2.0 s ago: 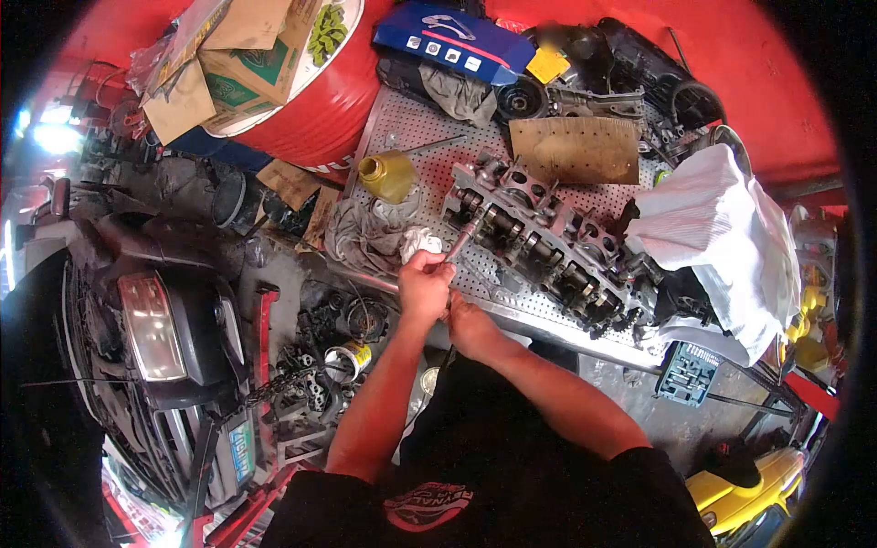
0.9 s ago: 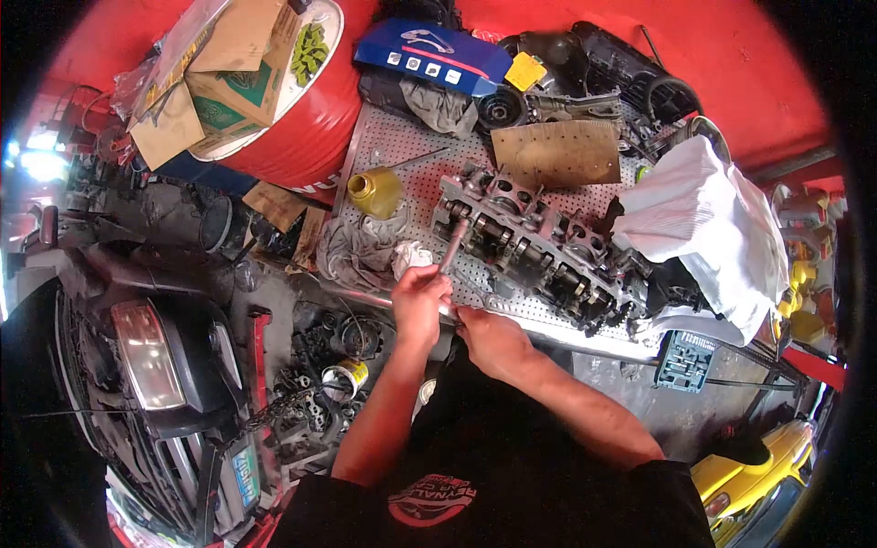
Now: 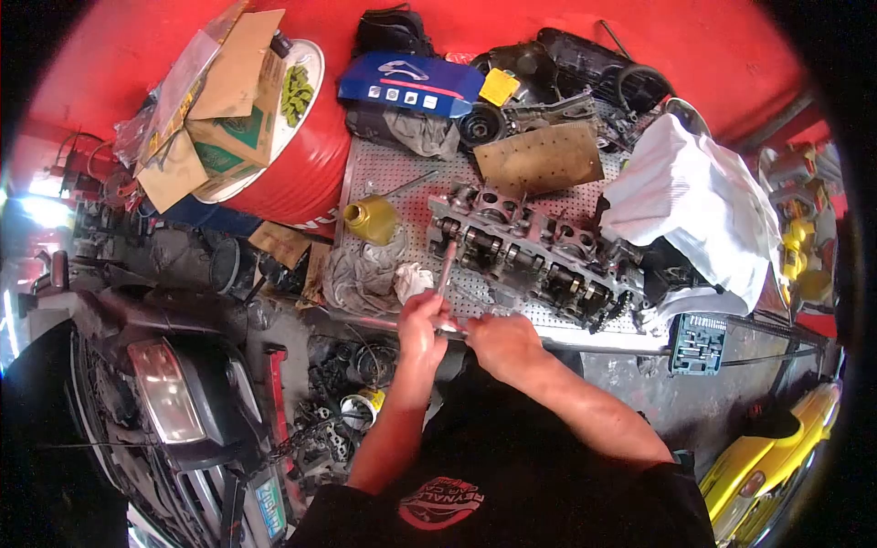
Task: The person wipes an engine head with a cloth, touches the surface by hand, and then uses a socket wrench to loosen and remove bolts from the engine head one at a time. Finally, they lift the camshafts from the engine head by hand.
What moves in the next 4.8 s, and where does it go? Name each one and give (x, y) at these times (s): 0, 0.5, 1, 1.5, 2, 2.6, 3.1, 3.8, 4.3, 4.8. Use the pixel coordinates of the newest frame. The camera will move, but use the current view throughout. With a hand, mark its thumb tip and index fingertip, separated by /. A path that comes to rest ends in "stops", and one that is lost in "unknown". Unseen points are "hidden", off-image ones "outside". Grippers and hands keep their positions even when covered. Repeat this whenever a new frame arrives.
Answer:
steel socket extension bar: (447, 269) (454, 262) (491, 286) (493, 286) (458, 306) (491, 284) (497, 273) (497, 271) (495, 272) (492, 278)
red-handled ratchet wrench: (459, 326) (458, 340) (496, 343) (496, 344) (518, 361) (503, 300) hidden hidden hidden hidden
left hand: (438, 297)/(437, 293) (443, 291)/(437, 288) (484, 309)/(479, 305) (485, 311)/(481, 306) (454, 329)/(461, 325) (489, 307)/(478, 308) (489, 293)/(496, 300) (490, 295)/(474, 300) (491, 301)/(475, 309) (483, 296)/(474, 309)
right hand: (477, 339)/(480, 331) (461, 351)/(458, 333) (512, 365)/(508, 349) (496, 356)/(499, 347) (523, 374)/(524, 369) (508, 323)/(503, 303) (505, 287)/(487, 291) (495, 274)/(489, 276) (487, 279)/(488, 283) (487, 276)/(488, 281)

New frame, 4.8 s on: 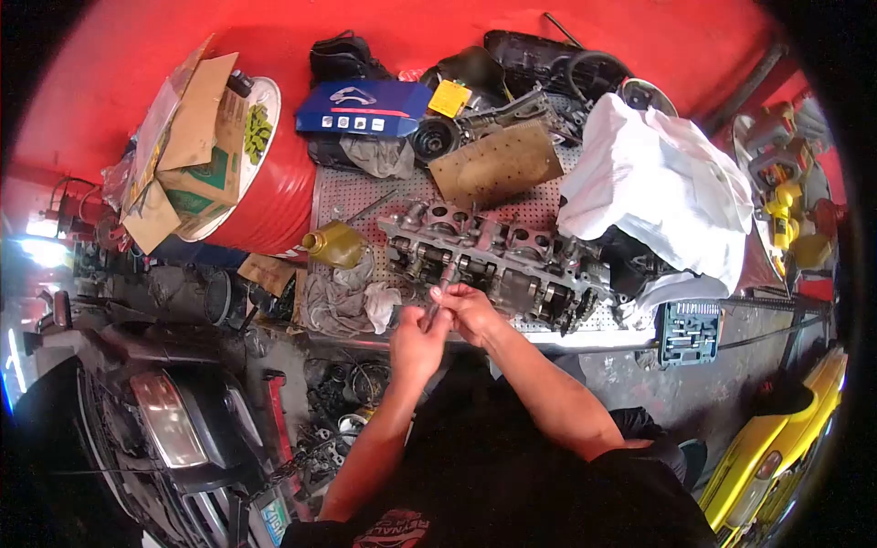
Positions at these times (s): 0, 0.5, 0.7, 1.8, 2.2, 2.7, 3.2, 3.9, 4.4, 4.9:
steel socket extension bar: (440, 290) (441, 290) (439, 296) (441, 293) (442, 290) (438, 291) (440, 302) (538, 336) (565, 352) (534, 334)
left hand: (432, 309)/(426, 323) (435, 309)/(422, 305) (428, 310)/(428, 316) (439, 313)/(428, 312) (442, 318)/(427, 313) (426, 304)/(428, 311) (425, 311)/(438, 318) (449, 260)/(455, 283) (454, 261)/(452, 285) (536, 366)/(524, 342)
right hand: (435, 289)/(438, 294) (435, 291)/(434, 290) (443, 295)/(439, 291) (435, 285)/(434, 290) (440, 290)/(442, 291) (443, 287)/(441, 290) (443, 290)/(440, 287) (531, 346)/(533, 353) (558, 359)/(555, 372) (538, 323)/(530, 336)

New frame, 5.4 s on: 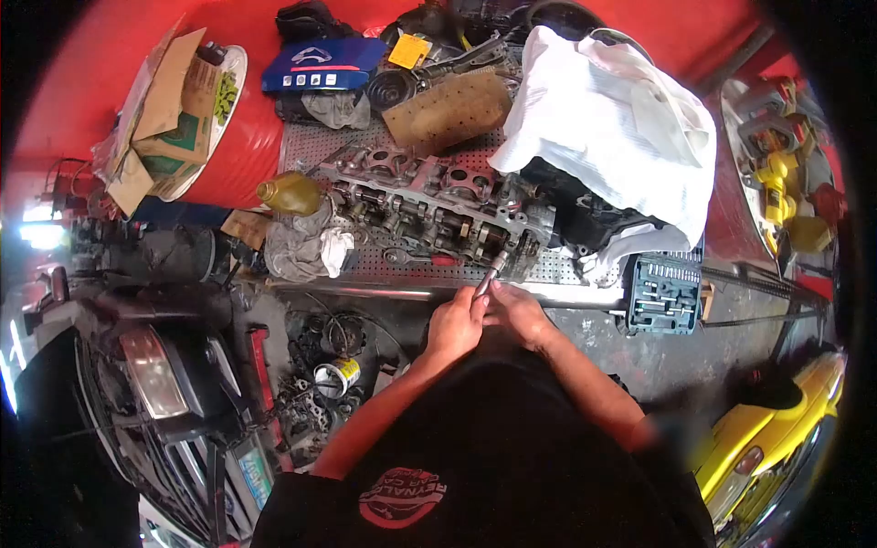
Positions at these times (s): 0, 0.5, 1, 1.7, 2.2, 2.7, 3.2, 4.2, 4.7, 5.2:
steel socket extension bar: (489, 277) (504, 270) (495, 269) (497, 285) (499, 302) hidden hidden hidden hidden (496, 297)
left hand: (483, 299)/(474, 295) (501, 290)/(489, 286) (487, 284)/(473, 286) (495, 298)/(484, 299) (502, 319)/(487, 316) (487, 329)/(477, 331) (491, 319)/(485, 317) (489, 313)/(478, 313) (489, 320)/(473, 320) (504, 303)/(487, 300)
right hand: (493, 280)/(481, 291) (509, 272)/(496, 270) (495, 273)/(488, 272) (497, 272)/(489, 278) (497, 280)/(491, 288) (488, 279)/(483, 292) (479, 299)/(474, 303) (485, 299)/(481, 297) (498, 290)/(484, 285) (512, 277)/(491, 273)

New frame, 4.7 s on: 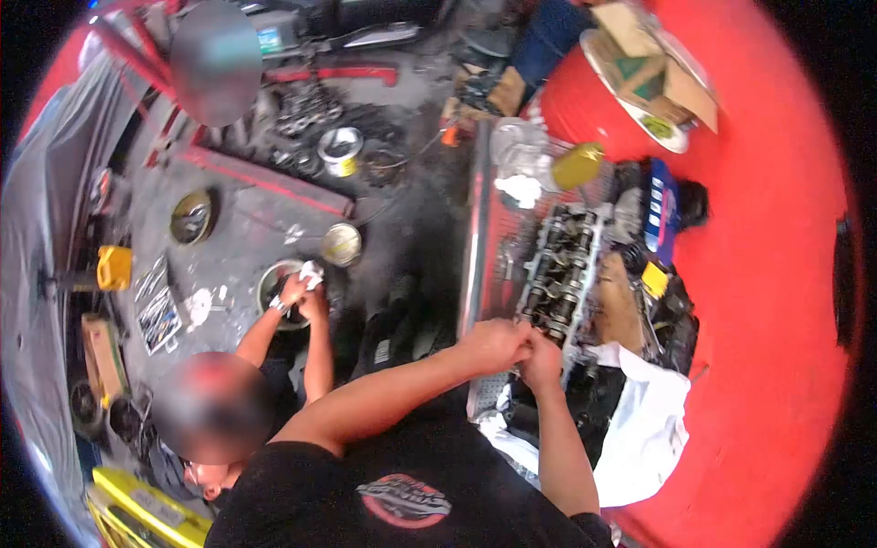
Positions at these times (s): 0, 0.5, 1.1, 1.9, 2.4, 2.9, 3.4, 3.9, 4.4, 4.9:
steel socket extension bar: hidden (526, 350) (506, 336) (503, 340) (494, 333) (483, 324) (531, 348) (566, 249) (525, 312) (532, 314)
red-handled ratchet wrench: (511, 272) (511, 272) (511, 272) (511, 272) (511, 272) (511, 272) (508, 247) (501, 253) (463, 302) (510, 330)
left hand: (526, 348)/(520, 332) (523, 357)/(521, 342) (500, 346)/(484, 338) (498, 344)/(487, 340) (499, 345)/(495, 342) (476, 335)/(466, 334) (519, 245)/(513, 221) (511, 251)/(500, 234) (469, 298)/(456, 296) (511, 321)/(503, 318)
right hand: (515, 348)/(520, 336) (539, 363)/(547, 346) (549, 362)/(558, 358) (546, 366)/(548, 360) (549, 364)/(546, 358) (545, 346)/(556, 331) (532, 324)/(528, 328) (560, 254)/(571, 248) (538, 266)/(527, 273) (542, 278)/(536, 292)

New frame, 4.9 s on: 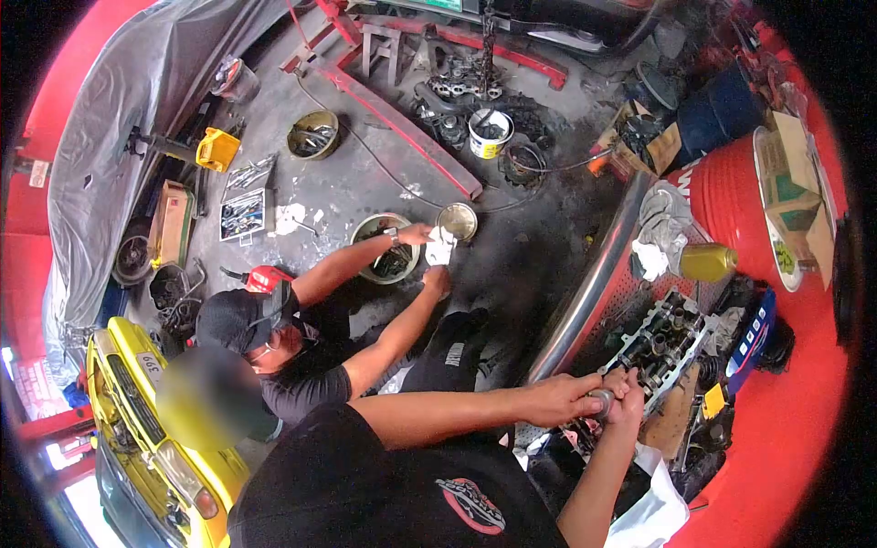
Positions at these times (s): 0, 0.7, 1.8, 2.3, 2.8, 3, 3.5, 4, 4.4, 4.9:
steel socket extension bar: (611, 393) (595, 400) (559, 383) (563, 382) (559, 383) (557, 383) (560, 384) (561, 384) (568, 386) (563, 396)
red-handled ratchet wrench: (589, 401) (569, 400) (509, 399) (508, 404) (500, 388) (494, 375) (499, 370) (505, 403) (511, 354) (530, 377)
left hand: (602, 404)/(594, 395) (579, 419)/(591, 390) (541, 386)/(541, 376) (545, 381)/(552, 372) (542, 379)/(548, 369) (540, 377)/(548, 369) (541, 378)/(548, 370) (550, 381)/(548, 374) (556, 373)/(560, 373) (548, 397)/(552, 385)
right hand: (636, 364)/(626, 376) (621, 367)/(612, 382) (503, 424)/(510, 418) (494, 420)/(507, 410) (487, 365)/(490, 353) (483, 358)/(485, 347) (481, 359)/(477, 352) (499, 412)/(496, 410) (495, 414)/(507, 405) (524, 435)/(564, 423)

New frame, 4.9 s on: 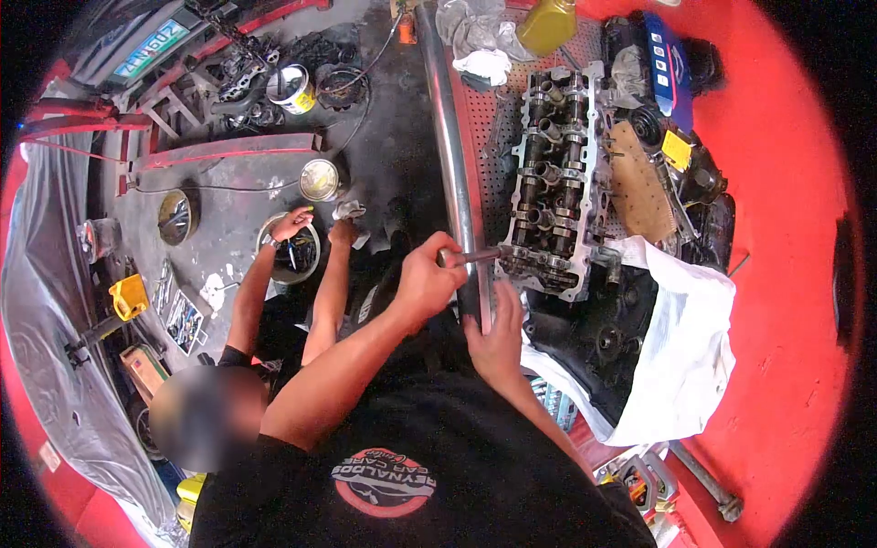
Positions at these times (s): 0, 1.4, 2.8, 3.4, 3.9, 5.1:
steel socket extension bar: (474, 256) (471, 260) hidden hidden (459, 217) (482, 211)
red-handled ratchet wrench: (441, 260) (452, 313) (419, 193) (436, 213) (450, 228) (414, 235)
left hand: (458, 270)/(453, 255) (466, 262)/(460, 255) (473, 218)/(476, 206) (441, 243)/(431, 227) (454, 226)/(448, 211) (453, 212)/(454, 206)
right hand: (469, 320)/(500, 282) (466, 255)/(475, 252) (482, 225)/(484, 215) (437, 234)/(435, 226) (457, 217)/(461, 212) (549, 131)/(564, 95)

